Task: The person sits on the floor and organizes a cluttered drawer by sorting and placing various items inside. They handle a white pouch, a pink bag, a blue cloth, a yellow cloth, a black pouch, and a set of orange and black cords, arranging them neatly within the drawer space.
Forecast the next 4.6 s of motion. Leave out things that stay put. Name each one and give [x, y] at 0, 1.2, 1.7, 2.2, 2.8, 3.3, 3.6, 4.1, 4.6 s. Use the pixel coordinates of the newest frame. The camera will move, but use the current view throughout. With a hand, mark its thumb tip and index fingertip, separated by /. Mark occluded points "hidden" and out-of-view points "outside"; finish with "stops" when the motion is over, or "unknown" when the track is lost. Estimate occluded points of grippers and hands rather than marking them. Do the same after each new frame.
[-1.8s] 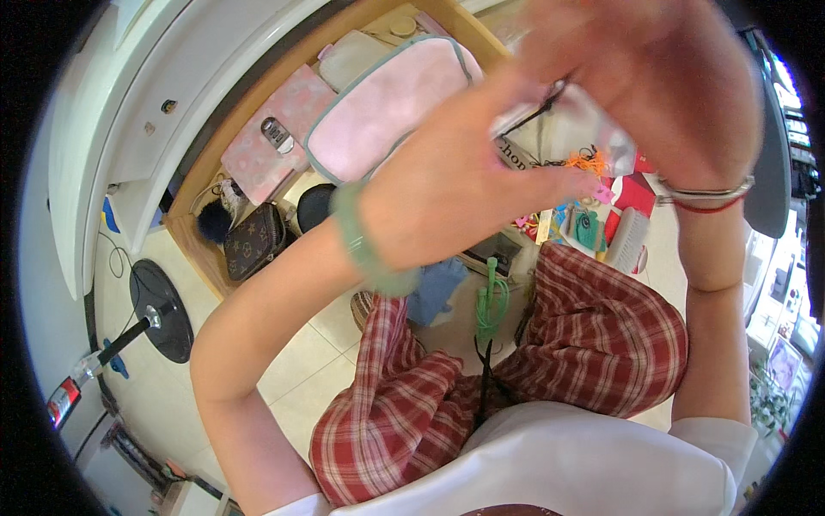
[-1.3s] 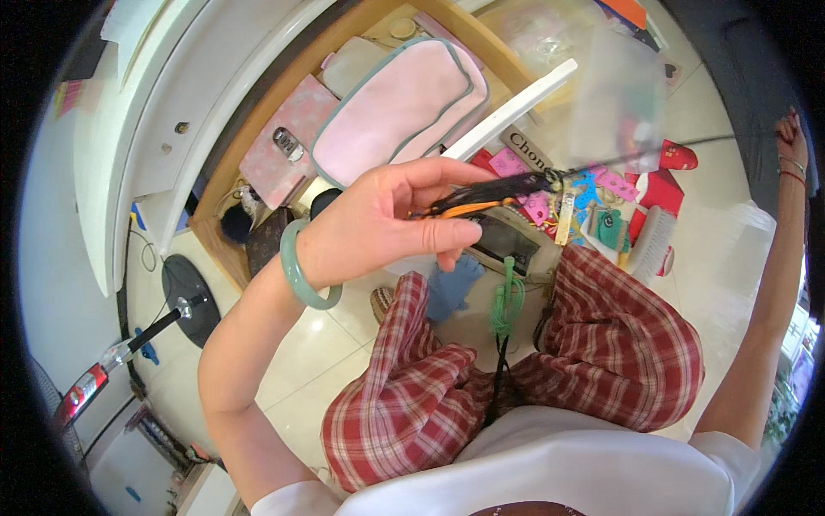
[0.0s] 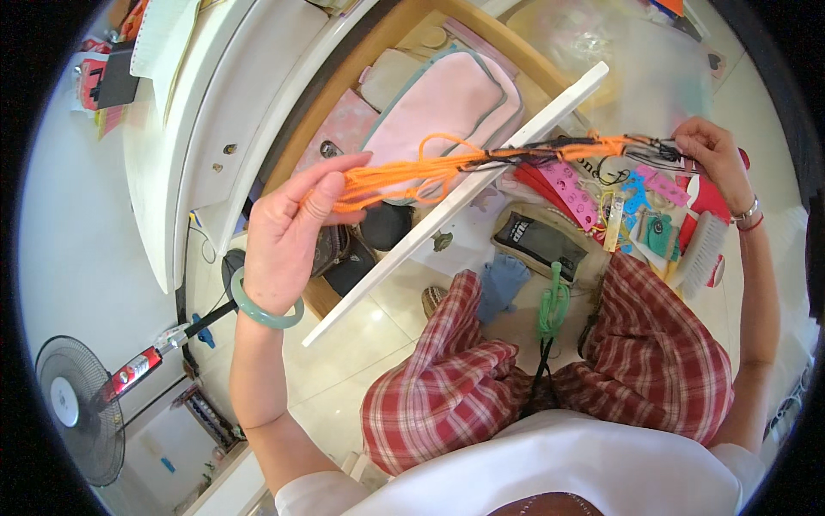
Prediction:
orange and black cords: [503, 157] [444, 182] [583, 86] [404, 92] [282, 193] [272, 205] [287, 210] [323, 234] [370, 92]
left hand: [339, 174]/[361, 156] [360, 193]/[333, 107] [423, 194]/[384, 97] outside [261, 192]/[295, 155] [257, 217]/[268, 188] [266, 235]/[266, 217] [309, 263]/[305, 244] [291, 213]/[294, 187]
right hand: [679, 139]/[676, 142] [515, 213]/[454, 58] [664, 68]/outside outside [492, 122]/[472, 119] [261, 221]/[252, 170] [275, 201]/[277, 194] [340, 250]/[330, 230] [361, 107]/[340, 91]

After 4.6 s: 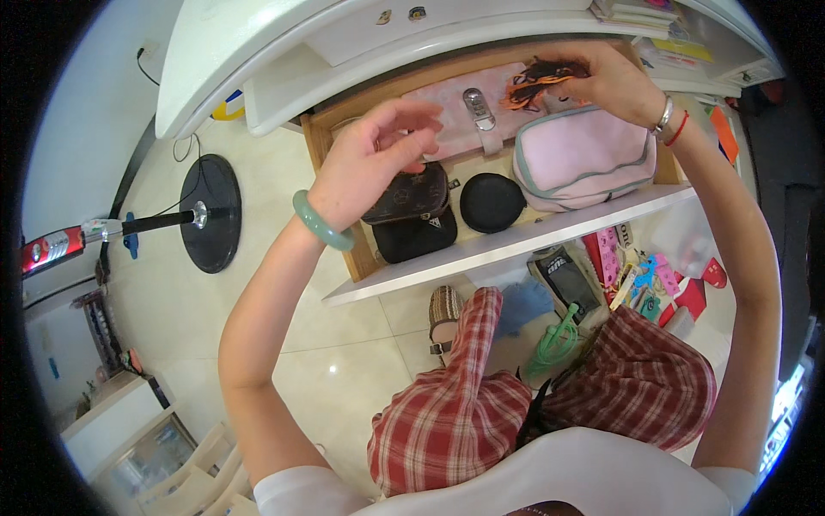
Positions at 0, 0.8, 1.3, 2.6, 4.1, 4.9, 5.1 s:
orange and black cords: [541, 81] [386, 237] [337, 139] [341, 146] stops
olive and black mesh pouch: [567, 280] [567, 280] [567, 280] [564, 280] [650, 139] [556, 97] [570, 90]
brown monogram purse: [412, 193] [412, 193] [398, 197] [447, 192] stops
left hand: [426, 134]/[433, 109] [383, 229]/[408, 190] [336, 146]/[346, 115] [387, 231]/[404, 204] [574, 64]/[575, 72] [540, 129]/[546, 100] [534, 120]/[533, 91]
right hand: [550, 90]/[531, 61] [431, 223]/[405, 197] [438, 208]/[406, 187] [580, 290]/[591, 280] [709, 116]/[683, 89] [582, 105]/[571, 82] [632, 103]/[627, 80]

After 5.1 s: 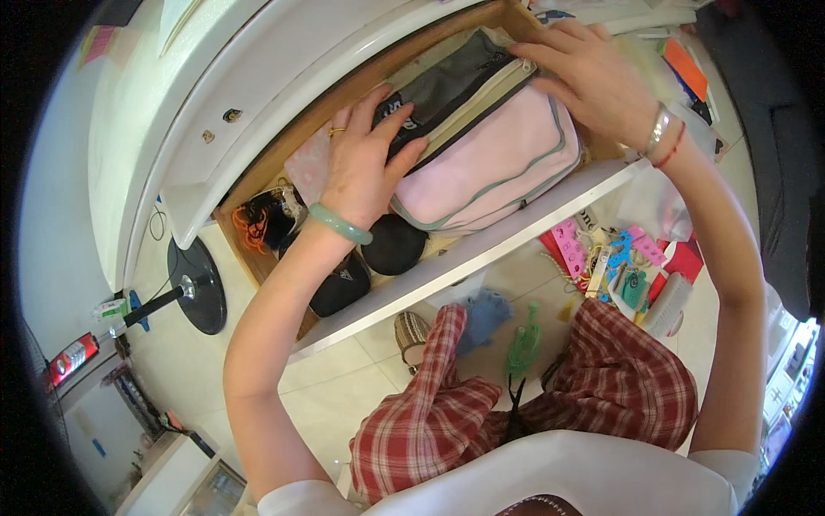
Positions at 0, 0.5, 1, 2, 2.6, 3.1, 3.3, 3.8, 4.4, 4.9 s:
olive and black mesh pouch: [451, 90] [456, 92] [446, 101] [424, 91] stops
blue fingerless gloves: [485, 319] [485, 319] [485, 319] [485, 319] [490, 317] [532, 291] [530, 286] [568, 284] [622, 278] [608, 262]
yellow fingerless glove: hidden hidden hidden hidden hidden hidden [631, 323] [657, 305] [690, 278] [638, 260]
red folding fan: [554, 252] [554, 252] [554, 252] [554, 252] [554, 252] [591, 222] [569, 249] [576, 239] stops
pink bag with grey trim: [490, 165] [490, 165] [482, 186] [524, 170] stops
pink stencil ruler: [570, 248] [570, 248] [570, 248] [570, 248] [596, 223] [637, 241] [642, 247] stops
green glove: [633, 286] [633, 286] [633, 286] [633, 286] [633, 286] [633, 286] [633, 286] [625, 286] [694, 271] [696, 273]
sheet of red-bordered labels: hidden hidden hidden hidden hidden hidden [624, 287] [614, 292] [665, 236] [686, 244]
left hand: [418, 143]/[410, 108] [421, 144]/[425, 108] [421, 164]/[429, 115] [388, 323]/[392, 296] [486, 326]/[470, 299] [527, 280]/[519, 266] [519, 278]/[515, 265] [557, 294]/[544, 250] [609, 278]/[599, 258] [608, 250]/[600, 248]
right hand: [534, 77]/[523, 49] [553, 86]/[548, 91] [488, 144]/[465, 79] [566, 336]/[567, 331] [593, 254]/[603, 228] [576, 253]/[586, 232] [558, 282]/[563, 256] [628, 312]/[642, 285] [698, 294]/[704, 281] [623, 325]/[628, 320]

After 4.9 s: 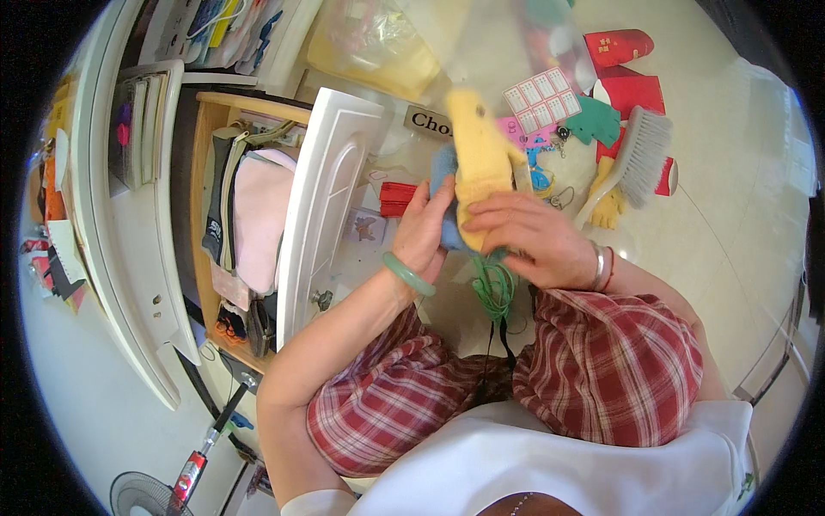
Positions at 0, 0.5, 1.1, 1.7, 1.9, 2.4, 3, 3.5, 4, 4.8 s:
blue fingerless gloves: [445, 193] [465, 198] [462, 188] [455, 165] [462, 164] [471, 172] [477, 178] [438, 182] [444, 190] [448, 239]
yellow fingerless glove: [480, 165] [510, 195] [572, 127] [495, 192] [531, 176] [534, 195] [527, 199] [485, 209] [493, 215] [473, 206]
yellow fingerless glove: [606, 196] [606, 196] [606, 196] [606, 196] [606, 196] [606, 196] [606, 196] [606, 196] [614, 200] [582, 111]
left hand: [449, 176]/[459, 173] [481, 200]/[472, 174] [444, 169]/[456, 161] [475, 180]/[477, 156] [447, 162]/[461, 150] [479, 194]/[478, 168] [481, 200]/[478, 177] [488, 203]/[442, 159] [489, 213]/[465, 177] [466, 201]/[458, 187]
right hand: [512, 244]/[497, 242] [525, 206]/[521, 164] [554, 186]/[567, 173] [528, 181]/[525, 144] [553, 186]/[555, 158] [554, 137]/[536, 137] [552, 134]/[536, 136] [533, 170]/[523, 165] [616, 201]/[623, 190] [625, 143]/[626, 147]

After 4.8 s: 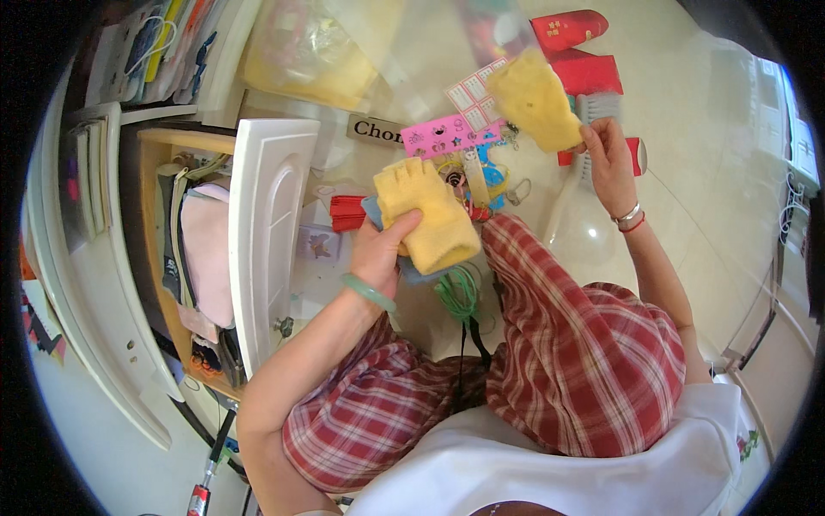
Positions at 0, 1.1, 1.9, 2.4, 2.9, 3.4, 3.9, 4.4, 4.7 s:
blue fingerless gloves: [402, 252] [430, 266] [317, 302] [247, 323] [260, 313] [264, 309] [235, 329] [246, 312] [255, 311]
yellow fingerless glove: [425, 214] [392, 199] [313, 193] [190, 368] [207, 347] [208, 341] [186, 356] [199, 336] [192, 354]
yellow fingerless glove: [535, 101] [436, 219] [396, 162] [174, 335] [203, 308] [210, 305] [186, 302] [211, 291] [200, 298]
left hand: [417, 210]/[409, 194] [418, 201]/[435, 184] [365, 202]/[308, 134] [153, 360]/[148, 331] [184, 315]/[180, 291] [194, 332]/[181, 303] [175, 344]/[166, 316] [260, 359]/[226, 341] [266, 375]/[238, 354]
right hand: [585, 129]/[586, 133] [456, 282]/[439, 201] [424, 175]/[405, 143] [173, 358]/[175, 313] [204, 337]/[164, 296] [238, 322]/[193, 323] [203, 330]/[159, 344] [243, 307]/[196, 315] [217, 309]/[174, 323]

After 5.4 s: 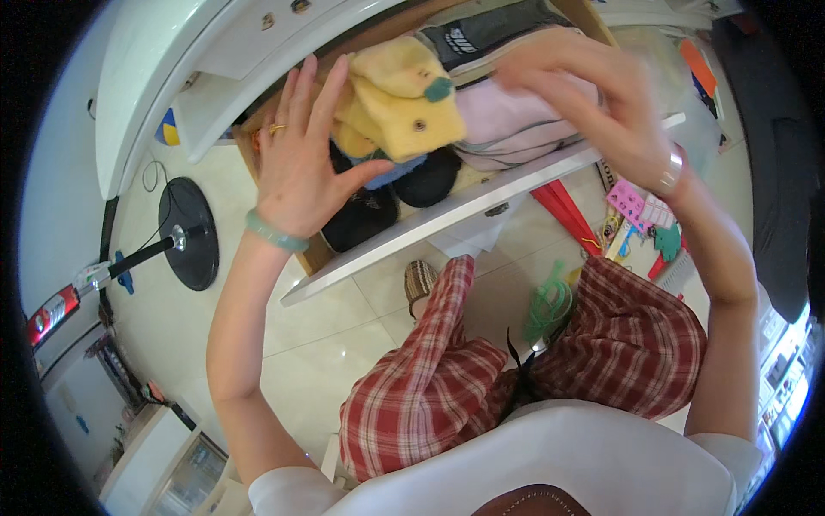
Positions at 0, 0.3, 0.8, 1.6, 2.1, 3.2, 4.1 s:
red folding fan: [566, 214] [566, 214] [586, 238] [469, 171] [479, 152] [506, 162] [499, 176]
pink bag with grey trim: [522, 123] [522, 123] [537, 99] [520, 84] [504, 85] [576, 87] [623, 98]
brown monogram purse: [329, 183] [323, 181] [310, 179] [310, 179] [310, 179] [310, 179] hidden
left hand: [381, 160]/[355, 61] [429, 197]/[498, 135] [495, 147]/[543, 137] [456, 115]/[503, 91] [425, 167]/[455, 137] [464, 155]/[488, 121] [534, 147]/[571, 115]
right hand: [534, 96]/[519, 83] [583, 232]/[592, 213] [612, 255]/[604, 231] [538, 168]/[512, 142] [529, 145]/[483, 132] [553, 163]/[544, 161] [671, 164]/[657, 165]

